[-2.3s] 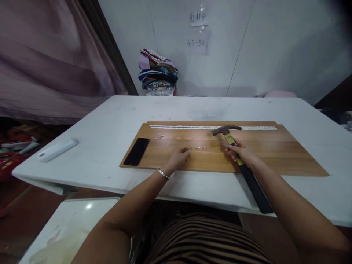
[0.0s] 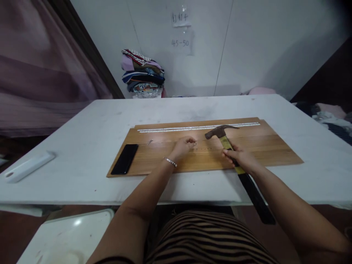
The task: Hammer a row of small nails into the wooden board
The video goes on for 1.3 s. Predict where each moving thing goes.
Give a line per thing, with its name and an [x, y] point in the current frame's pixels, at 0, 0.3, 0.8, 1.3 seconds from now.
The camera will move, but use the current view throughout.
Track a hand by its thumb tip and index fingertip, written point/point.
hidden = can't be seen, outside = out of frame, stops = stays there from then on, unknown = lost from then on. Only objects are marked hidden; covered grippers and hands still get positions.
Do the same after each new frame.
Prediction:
claw hammer with yellow and black handle: [241, 172] [236, 176] [234, 178] [232, 178]
right hand: [221, 152]/[219, 145] [217, 155]/[214, 144] [215, 156]/[212, 144] [214, 156]/[211, 143]

